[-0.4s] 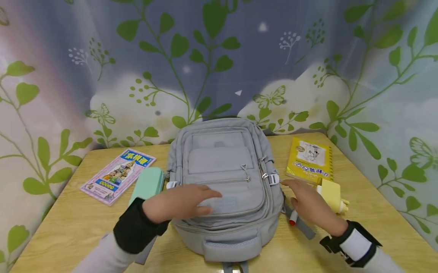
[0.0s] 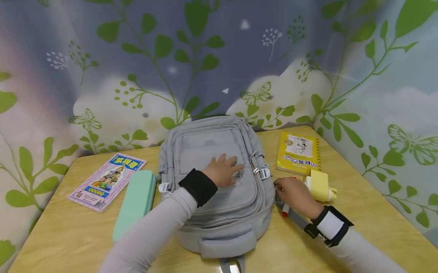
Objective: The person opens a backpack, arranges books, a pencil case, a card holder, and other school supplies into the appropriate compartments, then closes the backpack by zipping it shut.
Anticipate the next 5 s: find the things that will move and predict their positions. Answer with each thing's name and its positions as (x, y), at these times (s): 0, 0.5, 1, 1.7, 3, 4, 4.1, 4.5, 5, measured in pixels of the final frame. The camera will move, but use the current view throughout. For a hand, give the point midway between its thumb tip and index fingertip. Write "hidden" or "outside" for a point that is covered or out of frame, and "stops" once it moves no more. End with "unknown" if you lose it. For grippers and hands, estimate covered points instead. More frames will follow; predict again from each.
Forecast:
left hand: (239, 173) (240, 174) (241, 175) (234, 229) (156, 191) (201, 198) (207, 197) (204, 175) (207, 178)
right hand: (273, 185) (279, 210) (235, 242) (235, 224) unknown

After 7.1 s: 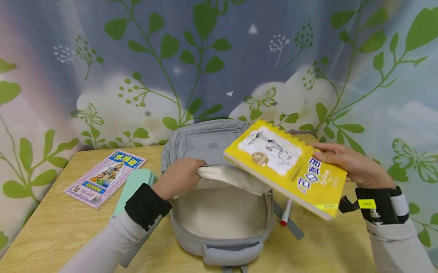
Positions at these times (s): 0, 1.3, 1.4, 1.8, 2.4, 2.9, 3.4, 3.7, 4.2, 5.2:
pink illustrated book: (107, 177) (107, 177) (107, 177) (107, 177) (107, 177) (107, 177) (108, 177) (110, 177) (109, 178) (132, 182)
left hand: (204, 172) (203, 158) (202, 157) (202, 161) (205, 177) (150, 155) (94, 170) (98, 177) (96, 182) (117, 165)

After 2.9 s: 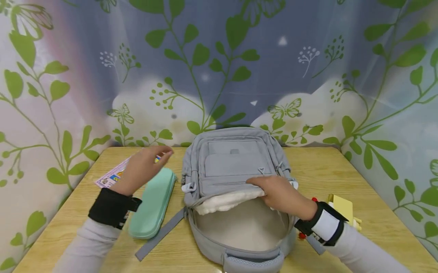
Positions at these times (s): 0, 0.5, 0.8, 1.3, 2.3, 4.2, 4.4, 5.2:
pink illustrated book: (116, 174) (135, 173) (135, 173) (135, 174) (164, 178) hidden (255, 189) hidden
left hand: (176, 155) (122, 166) (124, 172) (122, 177) (148, 162) unknown
right hand: (251, 186) (255, 189) (255, 190) (252, 192) (248, 167) (250, 167) (249, 169) (247, 204)

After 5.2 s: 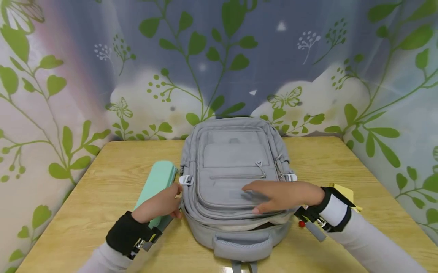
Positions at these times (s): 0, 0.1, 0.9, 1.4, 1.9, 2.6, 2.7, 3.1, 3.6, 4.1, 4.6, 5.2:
left hand: (185, 191) (185, 191) (186, 218) (217, 234) (218, 247) (224, 234) (225, 233) (221, 234) (208, 231) (204, 232) (207, 233) (233, 190)

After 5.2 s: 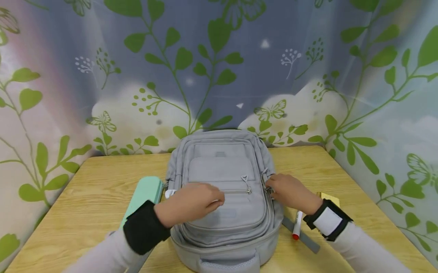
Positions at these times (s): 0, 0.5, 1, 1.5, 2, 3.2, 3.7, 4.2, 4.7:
left hand: (223, 203) (243, 185) (245, 182) unknown
right hand: (267, 188) (272, 188) (281, 207) (266, 238) (262, 239) (256, 225) stops

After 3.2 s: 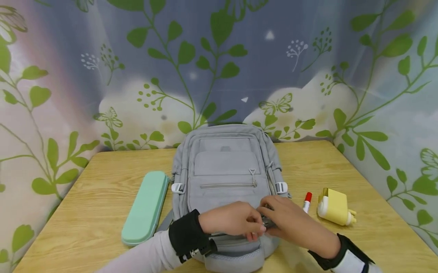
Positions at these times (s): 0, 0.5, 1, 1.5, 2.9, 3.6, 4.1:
left hand: (260, 227) (235, 225) (178, 202) (175, 180) (217, 177) (219, 169) (219, 155)
right hand: (259, 220) (262, 220) (263, 219) (262, 220) (258, 177) (272, 174) unknown

